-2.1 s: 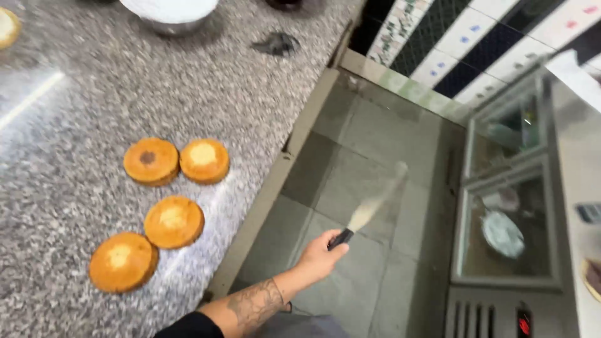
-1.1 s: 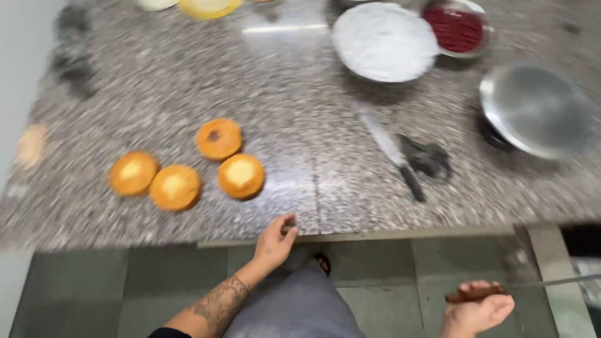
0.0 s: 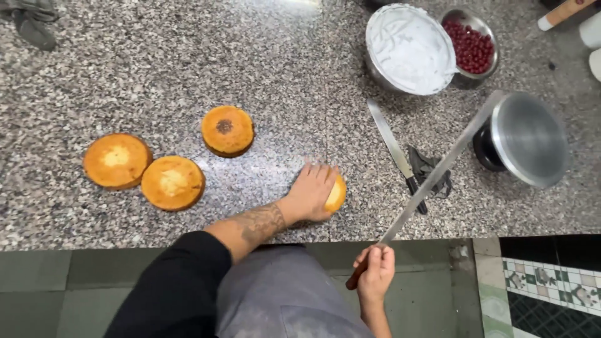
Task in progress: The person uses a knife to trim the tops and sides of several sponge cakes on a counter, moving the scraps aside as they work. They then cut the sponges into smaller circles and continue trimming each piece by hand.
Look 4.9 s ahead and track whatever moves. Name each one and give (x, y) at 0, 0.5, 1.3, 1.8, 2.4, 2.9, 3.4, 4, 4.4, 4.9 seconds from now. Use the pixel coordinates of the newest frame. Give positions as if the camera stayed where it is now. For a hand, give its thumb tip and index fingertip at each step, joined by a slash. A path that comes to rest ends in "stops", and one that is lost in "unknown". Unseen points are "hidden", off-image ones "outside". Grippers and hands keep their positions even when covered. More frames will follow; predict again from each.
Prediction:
long wooden-handled cake knife: (424, 191) (355, 201) (333, 201) (332, 209) (320, 188) (321, 199) (319, 210) (302, 201) (314, 232) (307, 223)
round sponge cake with pale centre: (324, 192) (301, 198) (290, 168) (289, 186) (291, 172) stops
left hand: (329, 214)/(333, 168) (308, 229)/(301, 177) (319, 186)/(292, 139) (293, 216)/(272, 164) (304, 198)/(284, 155) (303, 196)/(287, 155) (302, 195)/(287, 155) (299, 195)/(272, 154) (292, 197)/(262, 160) (288, 194)/(257, 158)
right hand: (376, 247)/(371, 246) (349, 246)/(347, 250) (336, 233)/(333, 240) (335, 244)/(332, 249) (324, 218)/(324, 227) (326, 234)/(328, 245) (324, 242)/(329, 253) (312, 236)/(317, 245) (324, 268)/(333, 277) (319, 261)/(328, 271)

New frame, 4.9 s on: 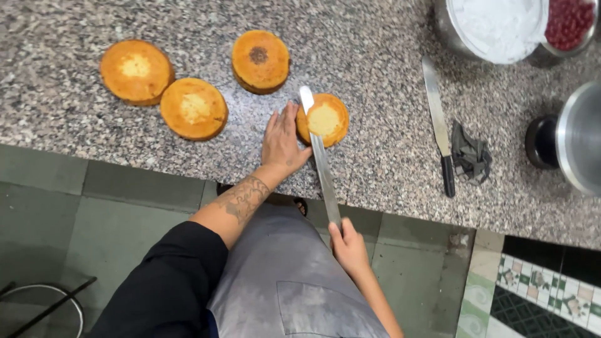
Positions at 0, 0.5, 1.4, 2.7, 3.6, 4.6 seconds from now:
long wooden-handled cake knife: (326, 180) (326, 177) (328, 176) (363, 158) (363, 154) hidden
left hand: (313, 146)/(288, 99) (311, 150)/(287, 102) (305, 130)/(303, 126) (253, 145)/(255, 140) (291, 132)/(289, 132) outside/(2, 93)
right hand: (330, 221)/(337, 233) (331, 223)/(334, 234) (334, 226)/(335, 237) (362, 189)/(358, 195) (359, 185)/(358, 196) unknown

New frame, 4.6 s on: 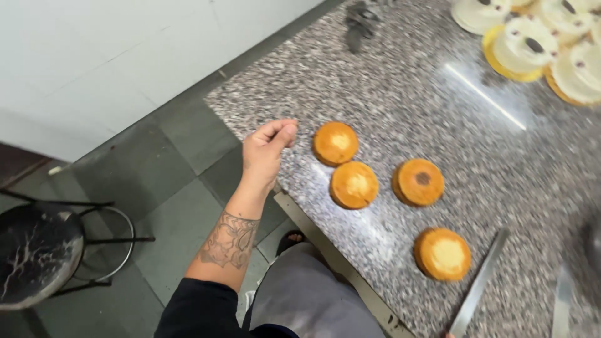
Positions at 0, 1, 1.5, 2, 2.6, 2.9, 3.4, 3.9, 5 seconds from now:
left hand: (292, 129)/(295, 123) (241, 149)/(226, 137) (252, 167)/(257, 155) (216, 153)/(217, 137) (334, 235)/(356, 236) (235, 219)/(229, 214) (224, 213)/(220, 204) (177, 215)/(217, 178) (435, 266)/(438, 235)

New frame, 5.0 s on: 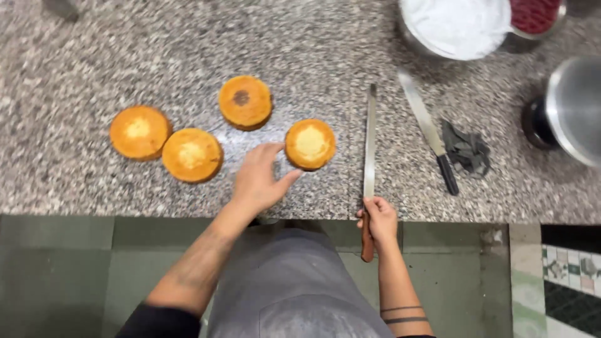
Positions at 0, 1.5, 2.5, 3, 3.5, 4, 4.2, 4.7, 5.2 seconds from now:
long wooden-handled cake knife: (369, 174) (377, 180) (292, 201) (267, 214) (239, 202) (216, 190) (223, 213) (209, 203) (196, 199)
round golden sponge cake: (192, 155) (192, 155) (198, 156) (186, 168) (183, 151) (177, 152) (179, 153) stops
left hand: (292, 173)/(277, 147) (289, 171)/(277, 146) (196, 163)/(182, 118) (184, 213)/(178, 177) (192, 186)/(144, 136) (185, 182)/(147, 139) (186, 182)/(150, 140) (182, 182)/(149, 140) (184, 180)/(140, 139)
right hand: (367, 199)/(364, 204) (373, 198)/(369, 200) (270, 238)/(274, 238) (271, 253)/(272, 252) (243, 228)/(245, 235) (220, 217)/(223, 230) (225, 243)/(228, 257) (211, 229)/(218, 241) (200, 229)/(210, 239)

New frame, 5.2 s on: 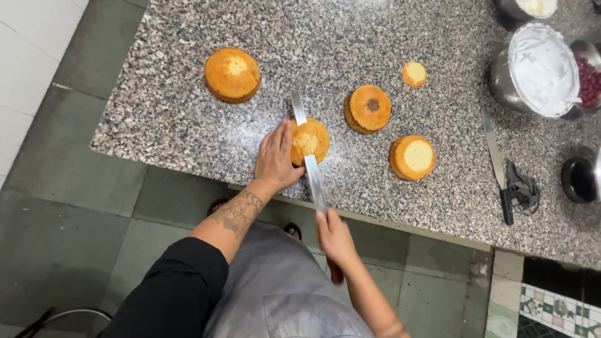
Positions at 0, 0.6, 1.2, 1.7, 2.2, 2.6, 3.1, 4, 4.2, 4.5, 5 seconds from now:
long wooden-handled cake knife: (316, 186) (316, 210) (333, 226) (323, 161) (339, 189) (336, 198) (333, 195) (324, 185) (319, 174) (321, 192) (333, 213)
left hand: (307, 166)/(287, 121) (295, 170)/(270, 126) (298, 169)/(271, 126) (297, 165)/(271, 122) (315, 175)/(299, 131) (323, 182)/(311, 128) (306, 182)/(311, 145) (304, 178)/(290, 134) (304, 178)/(287, 133) (304, 178)/(280, 129) (304, 178)/(277, 129)
right hand: (319, 214)/(322, 225) (321, 241)/(327, 253) (344, 271)/(344, 279) (327, 189)/(327, 199) (337, 215)/(331, 223) (336, 222)/(333, 234) (335, 219)/(336, 231) (325, 209)/(325, 220) (321, 199)/(322, 209) (323, 214)/(324, 225) (339, 234)/(338, 245)

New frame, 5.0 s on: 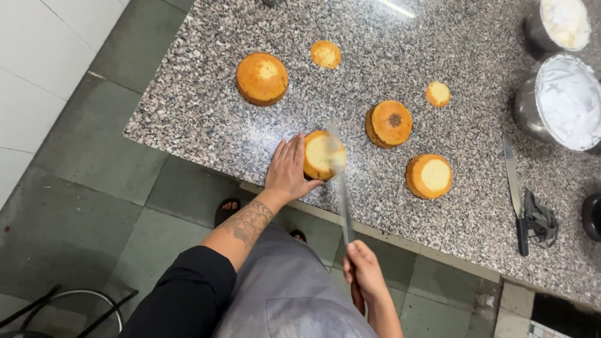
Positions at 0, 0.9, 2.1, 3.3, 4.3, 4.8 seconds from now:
long wooden-handled cake knife: (346, 221) (348, 214) (335, 190) (314, 192) (364, 175) (340, 117)
thin ragged sponge scrap: (334, 155) (369, 157) (369, 157) (369, 157) (369, 157) hidden
left hand: (320, 183)/(299, 133) (326, 147)/(308, 124) (329, 148)/(314, 127) (329, 147)/(293, 118) (259, 139)/(239, 117) (251, 143)/(238, 124)
right hand: (350, 242)/(348, 253) (339, 239)/(335, 251) (330, 220)/(331, 233) (316, 218)/(319, 230) (369, 209)/(372, 212) (315, 156)/(313, 122)

